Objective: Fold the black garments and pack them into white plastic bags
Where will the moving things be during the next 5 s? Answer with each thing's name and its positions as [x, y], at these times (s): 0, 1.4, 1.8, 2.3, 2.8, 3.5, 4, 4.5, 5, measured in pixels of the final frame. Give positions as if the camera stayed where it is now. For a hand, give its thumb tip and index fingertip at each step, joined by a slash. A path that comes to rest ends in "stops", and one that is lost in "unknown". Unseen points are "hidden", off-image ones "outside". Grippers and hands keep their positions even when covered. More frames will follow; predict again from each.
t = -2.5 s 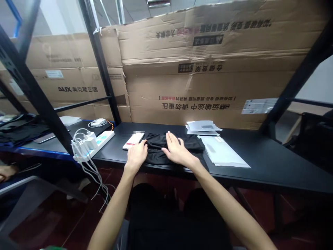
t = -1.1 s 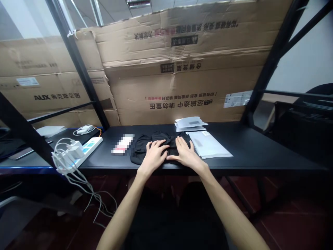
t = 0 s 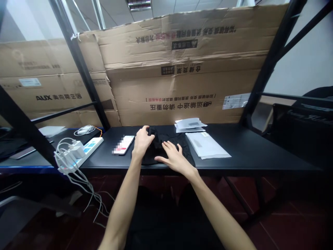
black garment: [163, 143] [174, 146] [173, 145] [168, 149] [168, 149] [174, 147] [170, 142] [171, 139] [173, 139]
white plastic bag: [207, 145] [210, 144] [206, 144] [170, 134] [169, 138] [168, 135] [159, 135] [163, 126] [166, 128]
left hand: [152, 136]/[150, 128] [175, 144]/[176, 138] [174, 144]/[175, 138] [166, 137]/[170, 133] [162, 137]/[165, 136] [167, 140]/[170, 138] [164, 139]/[166, 136] [159, 133]/[162, 128] [162, 133]/[165, 130]
right hand: [156, 155]/[160, 144] [192, 145]/[196, 145] [200, 141]/[197, 142] [175, 134]/[174, 135] [170, 144]/[169, 144] [173, 152]/[172, 150] [166, 140]/[169, 136] [175, 134]/[174, 132] [178, 134]/[176, 133]

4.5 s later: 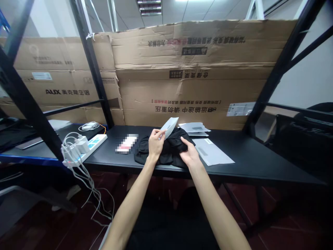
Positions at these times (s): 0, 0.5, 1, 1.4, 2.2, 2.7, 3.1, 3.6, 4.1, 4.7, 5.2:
black garment: [177, 141] [181, 140] [178, 145] [179, 149] [178, 147] [173, 149] [173, 148] [173, 147] [172, 147] [171, 148] hidden
white plastic bag: [168, 128] [171, 130] [167, 133] [168, 134] [167, 133] [167, 136] [170, 136] [171, 137] [169, 142] stops
left hand: [164, 134]/[167, 130] [166, 135]/[169, 131] [166, 135]/[168, 131] [169, 139]/[173, 135] [172, 141]/[175, 137] [171, 140]/[174, 137] [175, 142]/[178, 141] [175, 147]/[178, 141] [164, 151]/[164, 150] [160, 151]/[161, 153] [159, 151]/[160, 153]
right hand: [180, 137]/[178, 135] [183, 137]/[181, 136] [177, 143]/[178, 139] [177, 142]/[177, 140] [179, 139]/[180, 138] [176, 144]/[175, 139] unknown

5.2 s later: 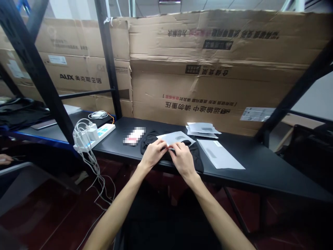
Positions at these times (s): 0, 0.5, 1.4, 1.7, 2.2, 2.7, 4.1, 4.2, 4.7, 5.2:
left hand: [167, 147]/[168, 149] [168, 150]/[168, 151] [166, 150]/[168, 152] [165, 147]/[166, 148] [182, 149]/[182, 148] [182, 149]/[181, 149] [177, 146]/[176, 146] [177, 147]/[176, 147] [177, 147]/[176, 147] [174, 145]/[176, 144]
right hand: [170, 150]/[168, 150] [180, 147]/[178, 148] [194, 145]/[193, 146] [194, 145]/[192, 147] [186, 149]/[182, 148] [189, 149]/[186, 151] [189, 150]/[184, 148] [188, 151]/[184, 148] [179, 149]/[179, 148] [179, 147]/[178, 146]

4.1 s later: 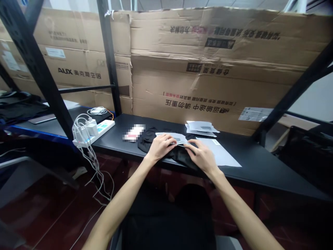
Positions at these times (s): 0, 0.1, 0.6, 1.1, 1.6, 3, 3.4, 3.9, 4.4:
black garment: [174, 153] [174, 153] [174, 153] [174, 153] [174, 153] [174, 153] [174, 153] [178, 145] [180, 141]
white plastic bag: [174, 139] [174, 139] [173, 138] [173, 138] [175, 138] [200, 123] [204, 122] stops
left hand: [176, 144]/[175, 144] [176, 144]/[175, 144] [176, 144]/[175, 144] [173, 143]/[175, 141] [173, 142]/[175, 142] [170, 145]/[172, 140] [170, 140]/[172, 133] [165, 131]/[167, 129] [164, 127]/[166, 127]
right hand: [188, 148]/[183, 146] [187, 149]/[182, 146] [179, 146]/[178, 145] [178, 144]/[177, 144] [192, 144]/[191, 145] [198, 128]/[201, 121] [193, 130]/[193, 131] [193, 137]/[194, 136] [198, 135]/[195, 134]

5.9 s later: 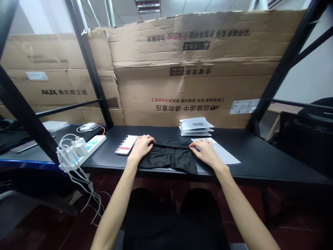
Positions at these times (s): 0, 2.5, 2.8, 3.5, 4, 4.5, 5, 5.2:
black garment: [169, 156] [169, 150] [168, 151] [170, 152] [169, 150] stops
left hand: [152, 143]/[155, 144] [139, 154]/[138, 155] [137, 150]/[137, 152] [141, 142]/[141, 143] [145, 142]/[143, 144] [146, 142]/[145, 144] [152, 134]/[151, 130] [159, 135]/[159, 131]
right hand: [191, 147]/[189, 149] [203, 160]/[200, 158] unknown

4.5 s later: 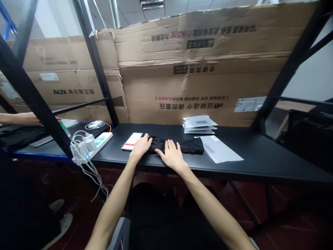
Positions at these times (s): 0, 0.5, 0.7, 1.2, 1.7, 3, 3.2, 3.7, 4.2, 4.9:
black garment: [173, 146] [171, 145] [174, 145] [179, 146] [174, 148] [186, 144] [188, 146] [185, 146] [186, 151] [183, 152]
white plastic bag: [220, 149] [220, 149] [220, 149] [220, 149] [220, 149] [220, 149] [220, 149] [221, 148] [211, 144] [177, 138]
left hand: [151, 138]/[150, 140] [156, 131]/[155, 128] [163, 132]/[163, 128] [183, 140]/[181, 137] [163, 142]/[158, 146] [183, 144]/[186, 137] [182, 149]/[188, 139] [180, 151]/[183, 139] [182, 156]/[184, 145] [170, 140]/[174, 139]
right hand: [156, 149]/[166, 141] [153, 152]/[161, 141] [167, 152]/[173, 141] [173, 154]/[180, 140] [171, 155]/[178, 136] [191, 147]/[186, 140] [196, 147]/[194, 139] [204, 150]/[206, 145] [208, 145]/[205, 145] [181, 137]/[177, 137]

